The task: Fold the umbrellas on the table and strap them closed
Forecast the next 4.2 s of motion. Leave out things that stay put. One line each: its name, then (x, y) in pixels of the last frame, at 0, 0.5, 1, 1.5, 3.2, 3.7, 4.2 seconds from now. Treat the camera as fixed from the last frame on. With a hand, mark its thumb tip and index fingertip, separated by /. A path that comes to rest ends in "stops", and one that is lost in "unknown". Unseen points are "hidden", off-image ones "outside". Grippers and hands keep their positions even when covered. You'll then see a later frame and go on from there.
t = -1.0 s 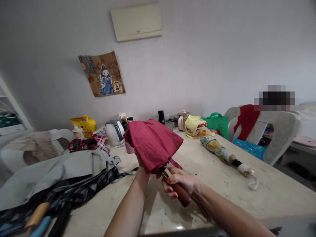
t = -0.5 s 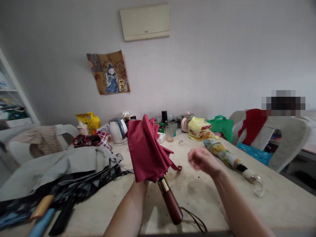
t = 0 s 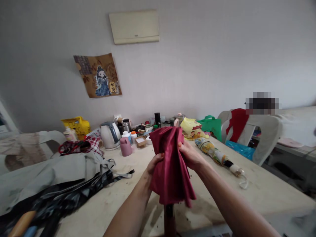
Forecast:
maroon folding umbrella with wooden handle: (171, 174) (181, 166) (181, 168) (183, 165) (188, 172) (185, 184) (173, 171)
left hand: (169, 155)/(174, 156) (193, 153)/(188, 142) (187, 175)/(192, 155) (192, 170)/(185, 152) unknown
right hand: (176, 145)/(168, 139) (179, 127)/(183, 111) (188, 132)/(191, 107) (183, 128)/(188, 114) (185, 128)/(186, 122) (185, 133)/(187, 125) (186, 145)/(184, 136)

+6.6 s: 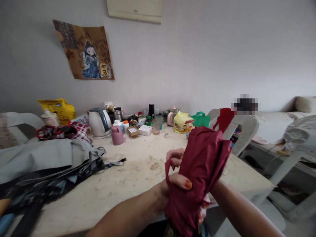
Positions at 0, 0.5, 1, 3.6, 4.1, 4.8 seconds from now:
maroon folding umbrella with wooden handle: (194, 191) (189, 183) (185, 180) (180, 179) (166, 174) (160, 169)
right hand: (168, 165)/(169, 166) (211, 160)/(180, 151) unknown

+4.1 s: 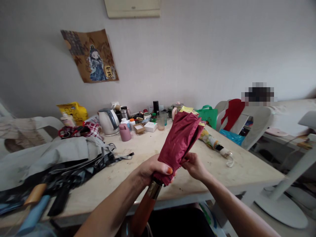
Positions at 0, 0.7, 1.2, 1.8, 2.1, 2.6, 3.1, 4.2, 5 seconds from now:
maroon folding umbrella with wooden handle: (168, 165) (162, 160) (163, 152) (161, 151) (159, 150) (160, 151) (160, 151) (182, 179) (166, 170)
left hand: (170, 173)/(177, 167) (165, 158)/(169, 159) (168, 157)/(170, 155) (168, 158)/(167, 156) (166, 157)/(166, 155) (167, 160)/(166, 156) (167, 160)/(167, 155) (184, 146)/(186, 143) (146, 150)/(164, 141)
right hand: (177, 161)/(180, 166) (181, 155)/(181, 163) (175, 153)/(176, 160) (171, 154)/(174, 161) (171, 152)/(174, 159) (170, 153)/(173, 160) (167, 150)/(172, 157) (175, 116)/(173, 108) (184, 236)/(173, 215)

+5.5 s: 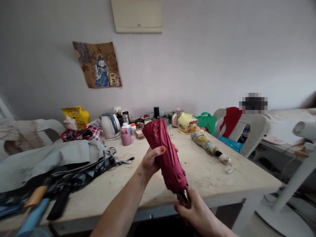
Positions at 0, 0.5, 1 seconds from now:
maroon folding umbrella with wooden handle: (171, 169) (171, 179) (173, 161)
left hand: (162, 147)/(168, 145) (150, 145)/(168, 136) (165, 134)/(166, 137)
right hand: (177, 207)/(179, 199) outside/(179, 229) (184, 195)/(179, 184)

